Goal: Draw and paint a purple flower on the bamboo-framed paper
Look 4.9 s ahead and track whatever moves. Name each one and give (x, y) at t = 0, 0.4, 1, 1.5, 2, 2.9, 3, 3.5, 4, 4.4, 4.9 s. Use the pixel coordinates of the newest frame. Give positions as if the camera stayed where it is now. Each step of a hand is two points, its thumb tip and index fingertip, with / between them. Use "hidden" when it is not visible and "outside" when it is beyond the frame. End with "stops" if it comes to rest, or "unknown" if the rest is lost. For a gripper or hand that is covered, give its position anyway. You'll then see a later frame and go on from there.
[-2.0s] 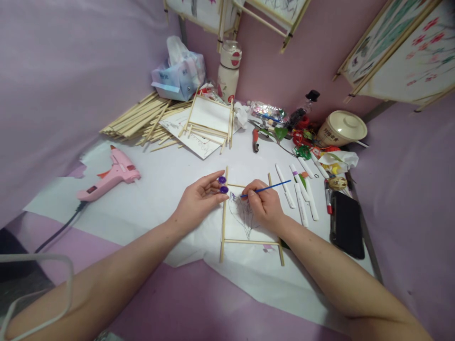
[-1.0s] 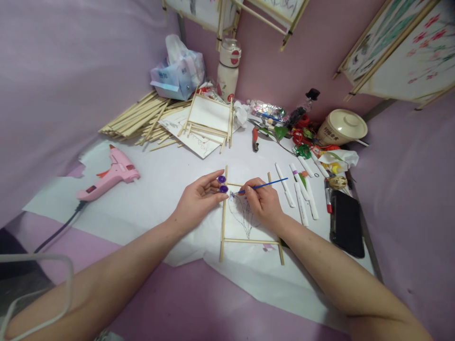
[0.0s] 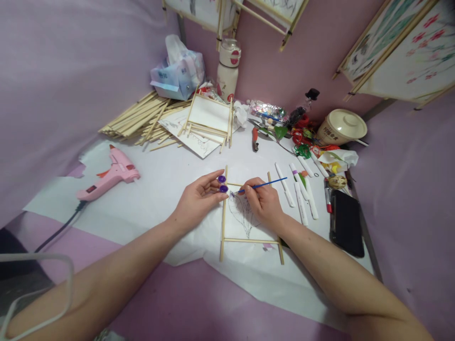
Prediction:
thin blue paintbrush: (260, 186) (261, 185) (261, 186) (260, 186) (260, 186) (279, 194) (277, 194) (271, 193) (274, 192) (263, 187) (261, 186)
small purple paint pot with open hinged lid: (223, 184) (222, 184) (222, 184) (222, 184) (223, 184) (226, 189) (227, 190) (229, 191) (227, 191) (223, 184) (223, 184)
right hand: (246, 187)/(241, 193) (247, 188)/(241, 195) (247, 189)/(242, 198) (246, 188)/(241, 198) (247, 189)/(242, 198) (266, 193)/(257, 192) (262, 193)/(254, 191) (255, 193)/(247, 191) (257, 191)/(248, 192) (249, 188)/(244, 195) (247, 190)/(242, 199)

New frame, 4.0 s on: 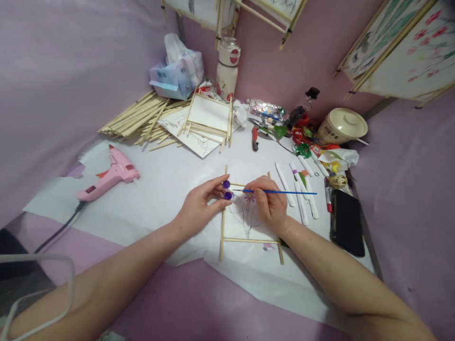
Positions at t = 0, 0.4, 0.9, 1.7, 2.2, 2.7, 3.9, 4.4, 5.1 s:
thin blue paintbrush: (274, 191) (263, 186) stops
right hand: (257, 191)/(248, 191) (248, 188)/(244, 195) stops

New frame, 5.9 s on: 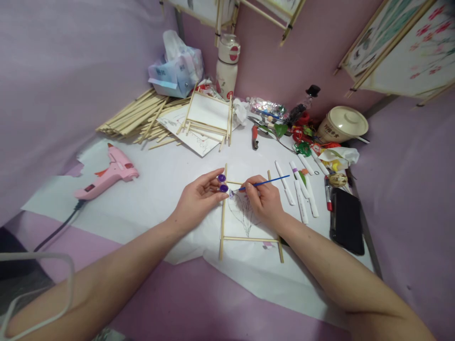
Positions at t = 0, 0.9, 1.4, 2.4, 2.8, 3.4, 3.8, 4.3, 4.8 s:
thin blue paintbrush: (262, 183) (260, 183) (260, 183) (259, 184) (259, 185) (261, 184) (259, 184) (272, 188) (286, 200)
right hand: (248, 185)/(242, 190) (246, 185)/(242, 193) (246, 185)/(242, 193) (246, 188)/(242, 196) (246, 187)/(242, 196) (246, 188)/(242, 196) (246, 187)/(242, 196) (257, 187)/(247, 192) (265, 197)/(254, 194)

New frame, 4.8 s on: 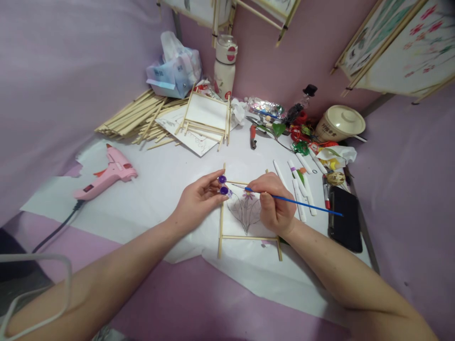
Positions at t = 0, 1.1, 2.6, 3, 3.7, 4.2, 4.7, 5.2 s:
thin blue paintbrush: (283, 198) (268, 194) (261, 177) stops
right hand: (262, 195)/(252, 193) (250, 193)/(241, 192) (251, 178)/(246, 186) stops

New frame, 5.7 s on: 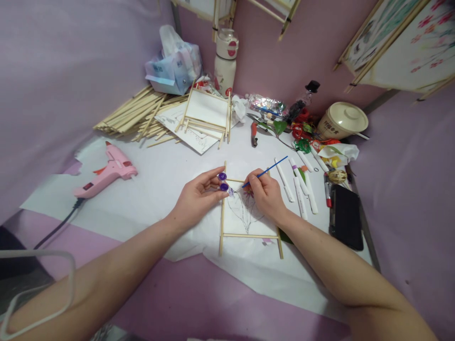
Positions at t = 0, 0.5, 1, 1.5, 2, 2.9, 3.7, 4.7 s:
thin blue paintbrush: (262, 173) (269, 175) (272, 187) (277, 184) (263, 175) stops
right hand: (251, 176)/(247, 185) (259, 175)/(252, 183) (256, 185)/(245, 186) (262, 181)/(251, 186) (253, 176)/(248, 185) stops

